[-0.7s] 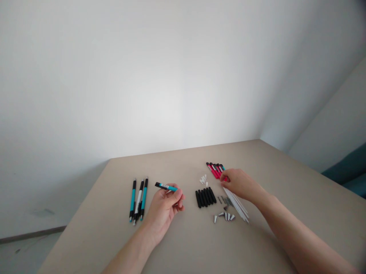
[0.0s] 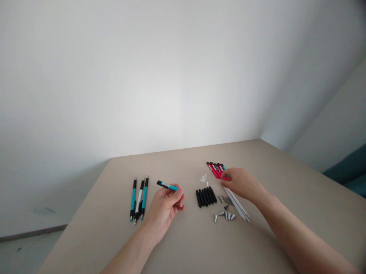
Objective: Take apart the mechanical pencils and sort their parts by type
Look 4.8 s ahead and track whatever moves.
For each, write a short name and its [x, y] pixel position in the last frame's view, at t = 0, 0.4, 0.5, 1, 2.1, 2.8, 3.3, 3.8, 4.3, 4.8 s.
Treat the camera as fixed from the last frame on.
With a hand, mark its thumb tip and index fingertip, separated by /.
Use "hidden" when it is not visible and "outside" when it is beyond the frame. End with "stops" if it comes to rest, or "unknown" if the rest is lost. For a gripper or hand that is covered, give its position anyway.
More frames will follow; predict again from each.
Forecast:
teal pencil barrel with black clip: [168, 186] [191, 193] [195, 194] [199, 195] [205, 196] [207, 186] [208, 199] [208, 205] [222, 172] [218, 178]
small white plastic piece: hidden hidden hidden hidden hidden [193, 203] [192, 201] [203, 185] [211, 172] [208, 182]
left hand: [184, 190]/[181, 190] [196, 207]/[194, 221] [197, 212]/[195, 227] [197, 209]/[197, 221] [194, 202]/[193, 221] [194, 203]/[193, 211] [193, 200]/[193, 215] [194, 203]/[192, 221] [194, 201]/[194, 220] [196, 202]/[194, 220]
right hand: [223, 179]/[222, 180] [193, 197]/[189, 192] [190, 205]/[186, 200] [193, 197]/[195, 206] [197, 202]/[196, 207] [201, 187]/[196, 189] [198, 201]/[192, 204] [196, 210]/[194, 211] [211, 173]/[211, 175] [211, 178]/[214, 182]

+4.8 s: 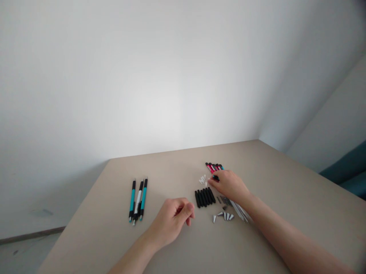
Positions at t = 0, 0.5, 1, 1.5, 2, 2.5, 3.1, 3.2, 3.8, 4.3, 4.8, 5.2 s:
teal pencil barrel with black clip: [216, 178] [216, 178] [217, 170] [232, 161] [229, 174] stops
teal mechanical pencil with black grip: [144, 199] [144, 199] [144, 199] [144, 199] [144, 199] [144, 199] [144, 199] [147, 187] [146, 182] [150, 189] [181, 192] [184, 196]
white mechanical pencil with black grip: [138, 201] [138, 201] [138, 201] [138, 201] [138, 201] [138, 201] hidden hidden hidden [142, 185] [136, 202] [136, 202]
teal mechanical pencil with black grip: [133, 200] [133, 200] [133, 200] [133, 200] [133, 200] [133, 200] [133, 200] [133, 200] [135, 190] [137, 183] [130, 201] [130, 201]
left hand: [194, 203]/[193, 220] [195, 204]/[194, 221] [195, 203]/[194, 222] [196, 204]/[194, 222] [196, 204]/[194, 221] [190, 198]/[187, 213] [151, 192]/[155, 187] [149, 193]/[155, 189] [140, 192]/[144, 189] [148, 192]/[143, 194] [173, 195]/[178, 196] [181, 199]/[183, 201]
right hand: [210, 179]/[213, 182] [210, 180]/[211, 183] [219, 158]/[211, 162] [227, 160]/[229, 168] [227, 165]/[226, 169] [206, 187]/[205, 193] [192, 267]/outside [192, 265]/[189, 273] [194, 267]/outside [195, 267]/outside [185, 235]/[190, 241] [199, 188]/[206, 205]

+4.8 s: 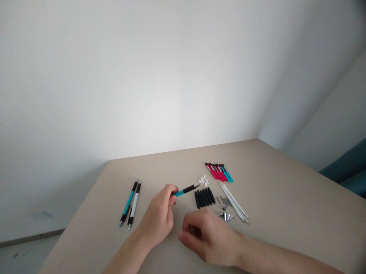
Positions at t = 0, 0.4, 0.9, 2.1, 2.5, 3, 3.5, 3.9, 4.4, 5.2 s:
teal mechanical pencil with black grip: [180, 193] [182, 197] [184, 199] [182, 202] [184, 202] [185, 204] [186, 206] [187, 206] [184, 201] [184, 203]
silver cone tip: [198, 185] hidden hidden [191, 199] hidden hidden hidden hidden hidden hidden
left hand: [172, 196]/[177, 197] [180, 200]/[182, 202] [180, 200]/[182, 206] [183, 203]/[186, 206] [182, 203]/[185, 211] [183, 206]/[186, 214] [184, 208]/[184, 219] [185, 207]/[184, 219] [188, 203]/[187, 207] [186, 204]/[187, 211]
right hand: [184, 236]/[190, 242] [198, 189]/[205, 206] [196, 189]/[204, 203] [191, 198]/[191, 202] [192, 195]/[199, 213] [192, 198]/[202, 216] [191, 198]/[204, 215] [191, 198]/[205, 213] [191, 196]/[201, 214] [192, 199]/[202, 214]

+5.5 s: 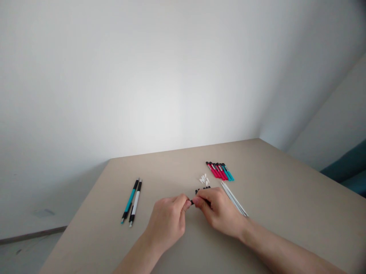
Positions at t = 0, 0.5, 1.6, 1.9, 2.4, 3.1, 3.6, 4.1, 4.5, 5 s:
silver cone tip: hidden hidden [196, 199] [198, 194] [201, 187] [205, 178] [207, 190] [210, 204] [212, 216] [212, 216]
left hand: [187, 202]/[188, 211] [188, 204]/[189, 209] [187, 203]/[191, 205] [186, 203]/[191, 205] [186, 202]/[192, 198] [185, 202]/[194, 192] stops
right hand: [195, 198]/[206, 211] [194, 199]/[201, 207] [195, 197]/[199, 206] [195, 198]/[199, 205] [195, 197]/[198, 205] [206, 175]/[203, 181] [206, 203]/[206, 210] [212, 210]/[208, 215] [221, 200]/[216, 204] [234, 208]/[226, 207]

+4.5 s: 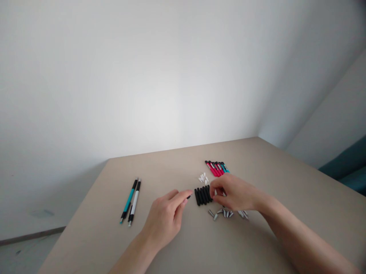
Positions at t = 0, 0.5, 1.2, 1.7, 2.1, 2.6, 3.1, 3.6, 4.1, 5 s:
teal mechanical pencil with black grip: [188, 197] [188, 197] [188, 197] [188, 197] [189, 197] [189, 198] [189, 198] [190, 199] [190, 202] [189, 205]
left hand: [185, 200]/[194, 190] [185, 201]/[194, 191] [185, 200]/[194, 191] [185, 200]/[194, 192] [185, 200]/[194, 192] [186, 200]/[194, 192] [186, 201]/[195, 193] [187, 202]/[197, 194] [188, 205]/[197, 205] [191, 208]/[194, 210]
right hand: [220, 198]/[216, 202] [233, 206]/[225, 205] [227, 207]/[227, 211] [237, 213]/[223, 208] [236, 215]/[224, 212] [232, 215]/[221, 212] [230, 217]/[218, 213] [212, 199]/[210, 199] [196, 200]/[205, 211] [193, 198]/[205, 213]

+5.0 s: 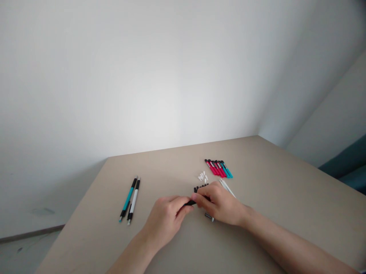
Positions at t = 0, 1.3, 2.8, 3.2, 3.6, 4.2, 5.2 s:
teal mechanical pencil with black grip: [188, 203] [183, 204] [182, 200] [182, 199] [181, 198] [183, 198] [187, 196]
left hand: [190, 207]/[193, 208] [191, 206]/[192, 207] [186, 200]/[189, 203] stops
right hand: [192, 197]/[204, 211] [193, 199]/[201, 207] [202, 191]/[199, 191] [202, 188]/[201, 190] [199, 192]/[197, 193] stops

